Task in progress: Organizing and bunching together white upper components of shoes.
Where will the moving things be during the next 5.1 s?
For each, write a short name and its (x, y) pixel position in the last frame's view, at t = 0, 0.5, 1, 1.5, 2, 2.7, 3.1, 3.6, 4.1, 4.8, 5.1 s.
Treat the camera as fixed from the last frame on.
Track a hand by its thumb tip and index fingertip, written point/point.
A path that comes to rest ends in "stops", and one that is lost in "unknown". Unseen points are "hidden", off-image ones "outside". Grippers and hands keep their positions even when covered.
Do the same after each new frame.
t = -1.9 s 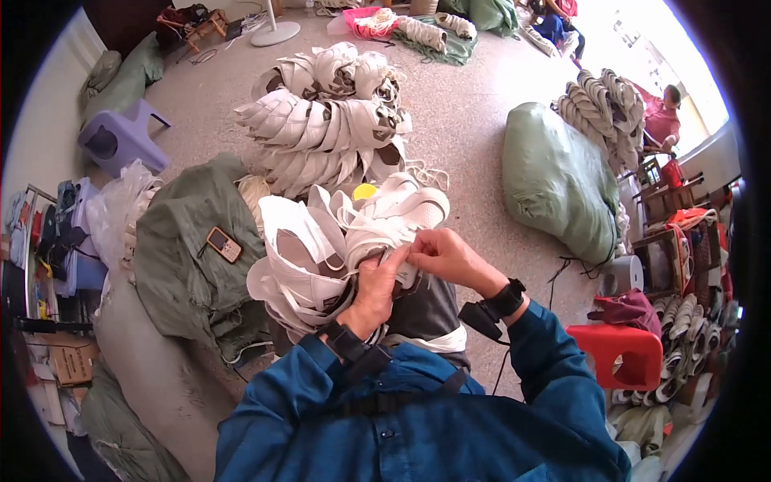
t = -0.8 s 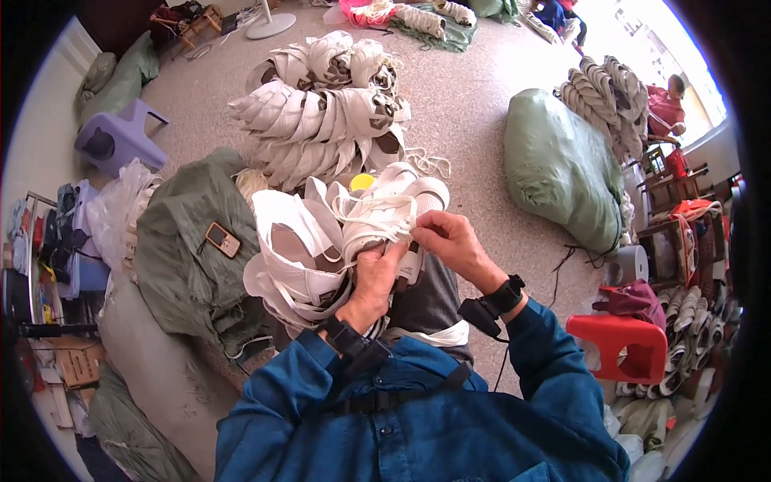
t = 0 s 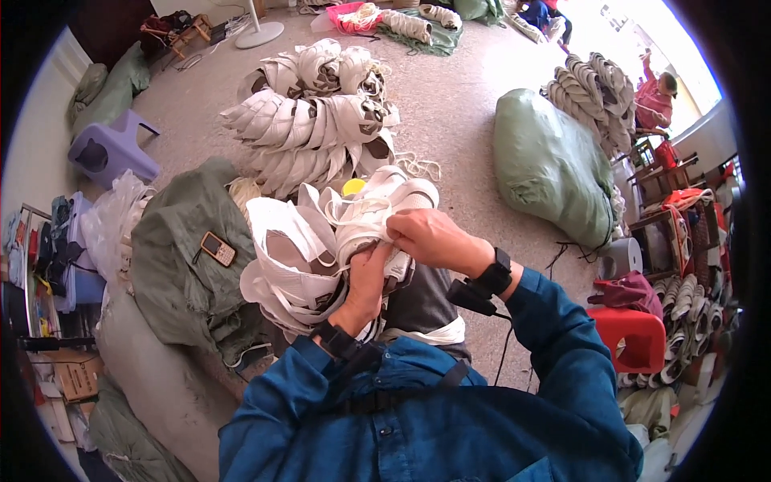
flat white shoelace: (376, 224) (392, 235) (403, 242) (412, 258) (409, 249) (449, 263) (405, 250) stops
left hand: (388, 242)/(398, 237) (397, 245)/(403, 241) (390, 242)/(397, 237) (377, 267)/(382, 264) (356, 237)/(359, 227) (398, 260)/(392, 258) (395, 258)/(392, 256) (397, 259)/(393, 252) stops
right hand: (397, 239)/(400, 236) (419, 256)/(420, 255) (433, 261)/(435, 266) (451, 262)/(453, 261) (449, 253)/(440, 276) (561, 271)/(555, 266) (410, 261)/(406, 263) (415, 265)/(413, 264) (419, 256)/(418, 254) (416, 256)/(419, 253) (411, 261)/(410, 262)

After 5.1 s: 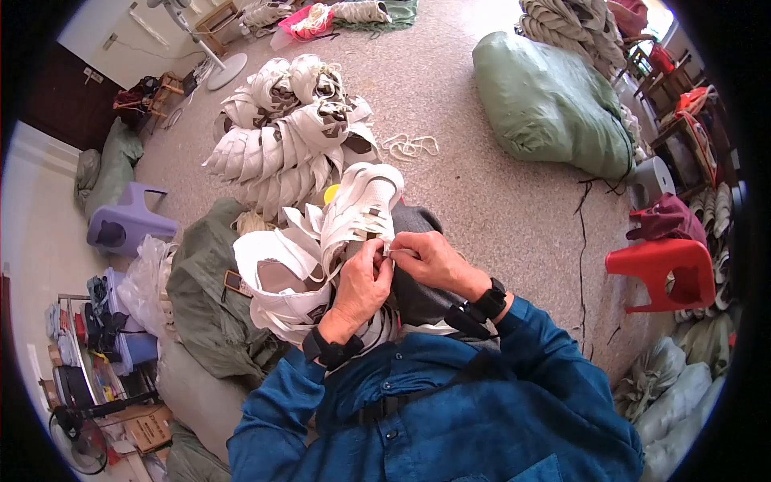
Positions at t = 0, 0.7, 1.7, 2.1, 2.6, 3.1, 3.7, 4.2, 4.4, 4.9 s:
flat white shoelace: (387, 247) (387, 245) (359, 249) (368, 241) (352, 259) (356, 231) (395, 229) (384, 227) (385, 226) (362, 226)
left hand: (390, 260)/(385, 245) (389, 259)/(384, 244) (328, 277)/(330, 276) (325, 219)/(333, 219) (320, 290)/(307, 280) (351, 246)/(359, 228) (340, 231)/(344, 226) (344, 223)/(345, 223) (346, 224)/(348, 223) (351, 241)/(346, 229)
right hand: (397, 256)/(400, 256) (397, 251)/(400, 252) (398, 236)/(400, 226) (392, 255)/(405, 250) (389, 252)/(397, 238) (366, 241)/(364, 224) (473, 213)/(461, 214) (470, 229)/(466, 220) (456, 225)/(448, 220) (369, 246)/(361, 231)

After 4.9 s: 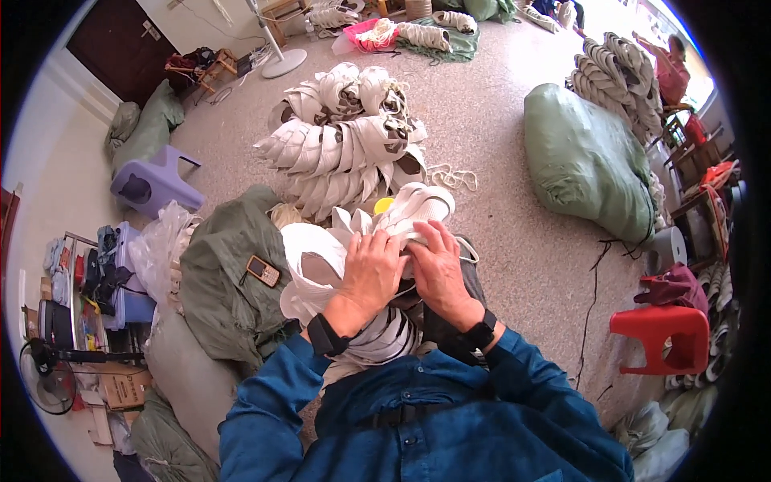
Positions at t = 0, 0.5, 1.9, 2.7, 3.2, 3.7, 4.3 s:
white shoe upper: (410, 229) (407, 232) (414, 236) (414, 240) (417, 238) (416, 244) (411, 239)
flat white shoelace: (412, 241) (423, 251) (419, 310) (418, 272) (476, 253) (427, 261) (419, 261)
left hand: (399, 253)/(397, 241) (391, 255)/(389, 248) (421, 265)/(425, 253) (423, 297)/(419, 293) (420, 274)/(418, 272) (358, 252)/(357, 241) (428, 282)/(426, 273)
right hand: (415, 261)/(410, 246) (462, 281)/(464, 279) (421, 319)/(421, 314) (441, 299)/(431, 299) (573, 245)/(562, 264) (495, 273)/(487, 270) (444, 279)/(445, 277)

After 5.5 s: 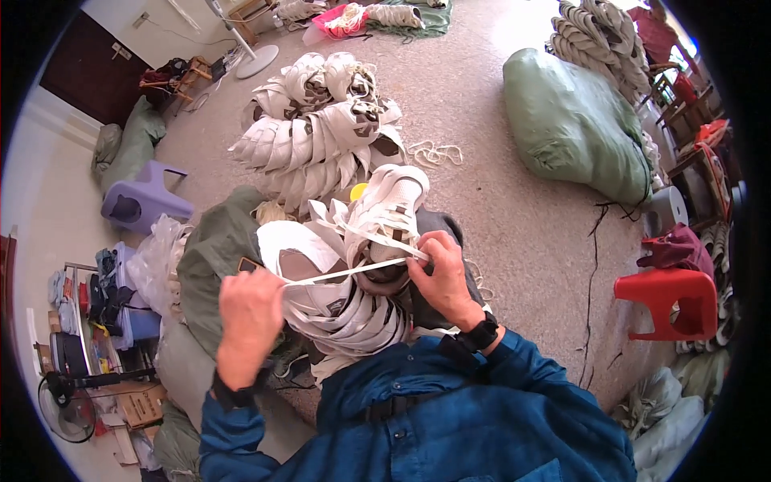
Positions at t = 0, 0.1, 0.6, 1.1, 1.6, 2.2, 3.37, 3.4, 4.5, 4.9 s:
white shoe upper: (384, 224) (384, 226) (379, 208) (382, 222) (382, 222) (379, 215) (386, 223) (385, 222) (303, 229) (316, 242)
flat white shoelace: (367, 265) (364, 273) (380, 223) (414, 233) (401, 234) (395, 226) (393, 242) (391, 240) (363, 250) hidden
left hand: (286, 291)/(280, 286) (291, 302)/(287, 290) (376, 240)/(382, 227) (353, 234)/(356, 232) (363, 224)/(359, 223) (363, 229)/(362, 229) (356, 244)/(353, 240) (353, 244)/(350, 240) (360, 265)/(356, 247) (351, 244)/(346, 240)
right hand: (411, 262)/(421, 256) (409, 262)/(419, 255) (386, 244)/(382, 219) (456, 221)/(445, 220) (466, 224)/(460, 217) (379, 245)/(367, 245) (440, 260)/(440, 242) (425, 256)/(426, 236) (389, 203)/(405, 182) (393, 242)/(400, 208)

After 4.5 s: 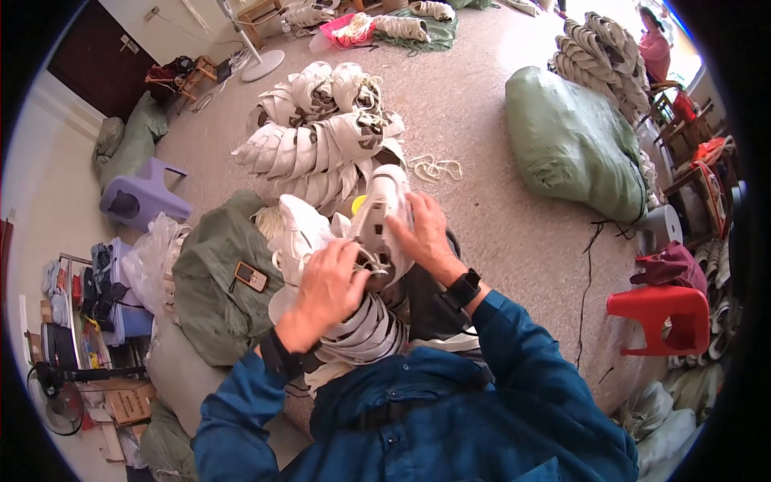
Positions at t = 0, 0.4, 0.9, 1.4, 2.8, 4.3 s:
white shoe upper: (307, 239) (326, 245) stops
white shoe upper: (383, 222) (382, 228) (390, 240) (388, 245) (395, 225) (376, 237)
flat white shoelace: hidden hidden hidden (447, 340) (428, 296) (376, 273)
left hand: (361, 277)/(359, 259) (353, 255)/(347, 251) (371, 274)/(363, 255) (439, 344)/(442, 335) (392, 238)/(394, 227) (364, 178)/(369, 168)
right hand: (392, 217)/(409, 197) (395, 256)/(403, 223) (423, 286)/(434, 281) (453, 326)/(453, 324) (539, 235)/(529, 240) (394, 271)/(406, 257)

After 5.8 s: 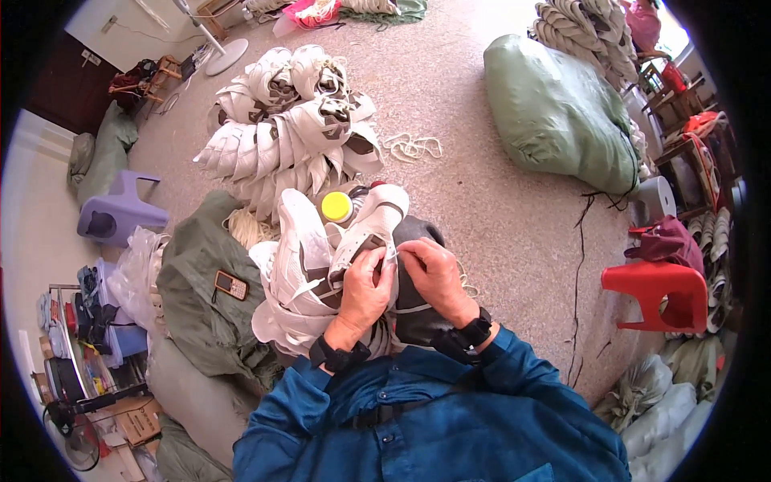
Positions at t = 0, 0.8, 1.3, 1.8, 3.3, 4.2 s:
flat white shoelace: (393, 255) (392, 251) (388, 246) (270, 266) (421, 286) (404, 267)
left hand: (393, 261)/(390, 249) (394, 266)/(391, 254) (382, 248)/(384, 256) (93, 311)/(104, 319) (402, 295)/(408, 304) (374, 258)/(375, 256)
right hand: (406, 255)/(405, 248) (399, 247)/(403, 246) (393, 253)/(401, 251) (399, 245)/(405, 232) (459, 246)/(451, 250) (429, 271)/(429, 264)

